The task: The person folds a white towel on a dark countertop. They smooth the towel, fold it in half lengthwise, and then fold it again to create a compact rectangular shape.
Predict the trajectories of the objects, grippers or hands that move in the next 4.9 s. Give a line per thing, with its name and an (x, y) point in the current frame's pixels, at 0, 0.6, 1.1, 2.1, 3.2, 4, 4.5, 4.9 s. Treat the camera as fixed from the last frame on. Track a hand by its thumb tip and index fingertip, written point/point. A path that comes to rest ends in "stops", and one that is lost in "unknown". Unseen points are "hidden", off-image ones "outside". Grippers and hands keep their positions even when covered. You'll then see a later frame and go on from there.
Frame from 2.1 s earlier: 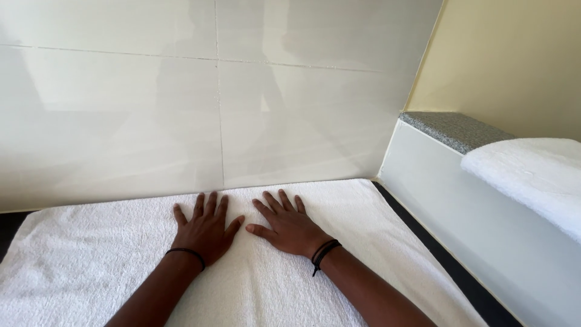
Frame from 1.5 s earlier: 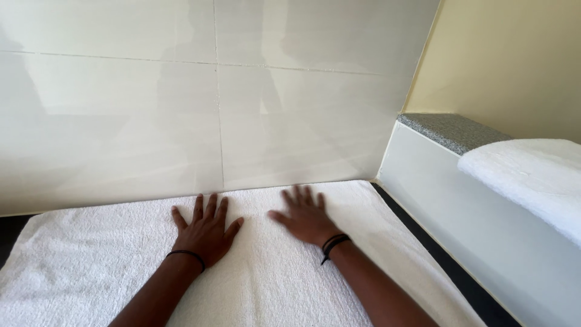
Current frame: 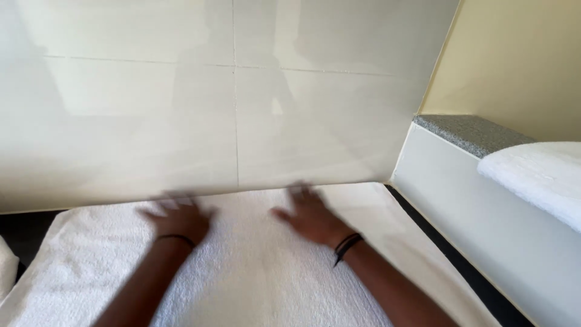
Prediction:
white towel: (254, 265) (254, 265) (254, 265) (254, 265) (257, 316) (250, 315) (234, 276) (239, 265)
left hand: (206, 206)/(170, 190) (265, 226)/(252, 203) (270, 230)/(258, 204) (255, 274)/(251, 241) outside (7, 290)/(7, 279) (26, 214)/(18, 201) (53, 226)/(45, 219)
right hand: (276, 211)/(296, 184) (313, 218)/(326, 193) (281, 241)/(297, 212) (275, 287)/(280, 246) (445, 281)/(463, 278) (431, 239)/(422, 230) (397, 189)/(392, 173) (377, 201)/(373, 186)

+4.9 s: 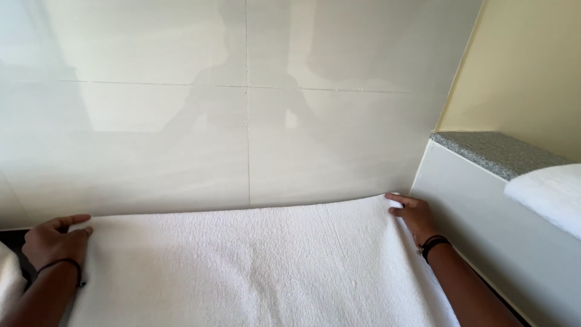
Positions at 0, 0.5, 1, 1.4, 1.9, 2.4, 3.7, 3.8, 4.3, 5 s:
white towel: (254, 271) (257, 280) (257, 280) (257, 280) (259, 281) (257, 300) stops
left hand: (88, 229)/(82, 223) (236, 236)/(226, 214) (270, 241)/(265, 215) (276, 240)/(267, 219) (276, 238)/(268, 218) (278, 237)/(268, 216) (144, 239)/(138, 209) (170, 233)/(171, 203) (248, 246)/(241, 221) (210, 235)/(189, 213)
right hand: (391, 211)/(386, 195) (295, 228)/(317, 205) (282, 232)/(304, 207) (344, 228)/(359, 209) (406, 222)/(420, 227) (404, 223)/(421, 208) (261, 243)/(270, 218) (261, 244)/(270, 217) (268, 244)/(275, 216) (361, 225)/(373, 201)

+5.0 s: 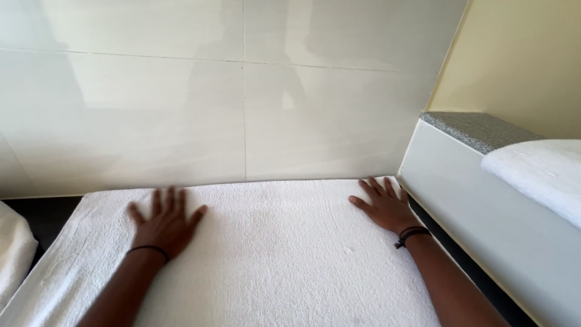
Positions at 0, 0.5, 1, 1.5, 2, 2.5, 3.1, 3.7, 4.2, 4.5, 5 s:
left hand: (203, 209)/(182, 188) (200, 206)/(177, 183) (254, 225)/(240, 196) (148, 202)/(112, 188) (220, 200)/(199, 178) (231, 212)/(223, 183) (165, 207)/(146, 185) (239, 223)/(232, 193) (205, 216)/(194, 190) (231, 217)/(225, 190) (256, 222)/(245, 196)
right hand: (351, 201)/(363, 180) (346, 197)/(365, 175) (286, 222)/(290, 193) (354, 193)/(370, 175) (305, 202)/(325, 174) (305, 213)/(312, 187) (352, 200)/(372, 179) (282, 228)/(292, 189) (327, 205)/(339, 180) (301, 211)/(320, 183) (288, 220)/(299, 189)

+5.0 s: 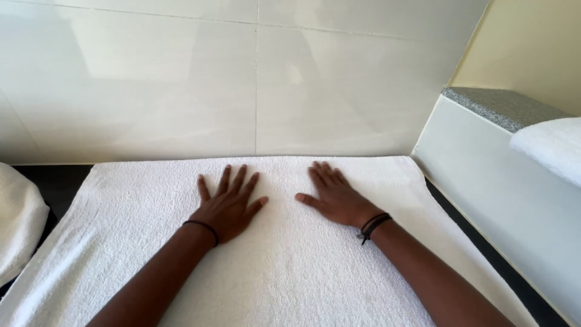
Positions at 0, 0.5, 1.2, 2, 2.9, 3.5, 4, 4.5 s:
white towel: (260, 243) (260, 243) (260, 243) (260, 243) (260, 243) (267, 254) (257, 251) (258, 225)
left hand: (265, 199)/(253, 173) (164, 176)/(134, 158) (258, 202)/(258, 175) (226, 187)/(196, 163) (85, 242)/(61, 242) (64, 246)/(45, 244) (42, 168)/(51, 158) (78, 161)/(84, 154)
right hand: (298, 198)/(310, 167) (355, 180)/(373, 156) (282, 211)/(290, 171) (283, 192)/(299, 163) (419, 220)/(444, 212) (441, 217)/(449, 217) (443, 165)/(436, 157) (409, 168)/(404, 154)

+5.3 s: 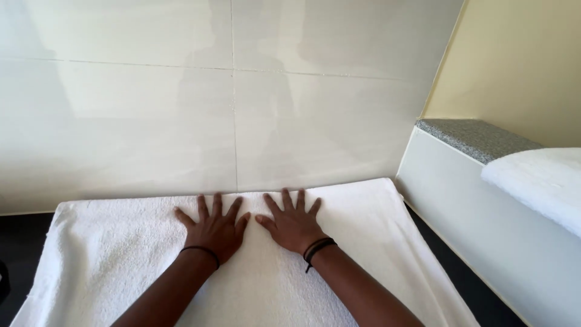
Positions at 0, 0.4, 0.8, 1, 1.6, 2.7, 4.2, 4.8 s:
white towel: (241, 263) (241, 263) (241, 260) (244, 263) (245, 275) (245, 289) stops
left hand: (248, 219)/(238, 199) (238, 212)/(223, 191) (229, 211)/(217, 192) (230, 217)/(218, 198) (230, 213)/(221, 216) (116, 227)/(103, 204) (188, 244)/(175, 212) (248, 216)/(203, 199)
right hand: (256, 219)/(267, 195) (284, 214)/(295, 190) (291, 213)/(302, 190) (293, 219)/(303, 195) (313, 208)/(319, 208) (361, 197)/(375, 188) (350, 231)/(366, 201) (349, 231)/(367, 202)

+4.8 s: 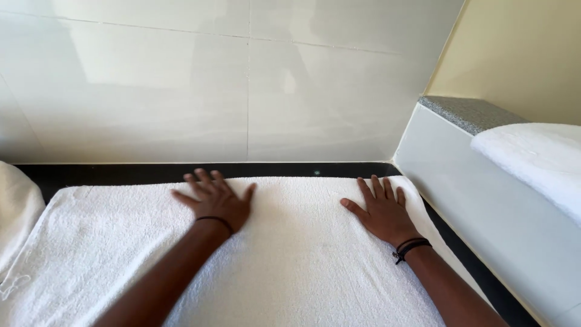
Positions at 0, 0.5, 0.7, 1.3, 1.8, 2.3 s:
left hand: (250, 185)/(210, 168) (319, 194)/(297, 171) (268, 184)/(249, 163) (162, 181)/(123, 170) (171, 184)/(125, 173) (168, 182)/(127, 177)
right hand: (344, 204)/(363, 179) (346, 205)/(364, 179) (344, 204)/(361, 178) (336, 201)/(356, 175) (165, 220)/(190, 183) (321, 203)/(333, 176)

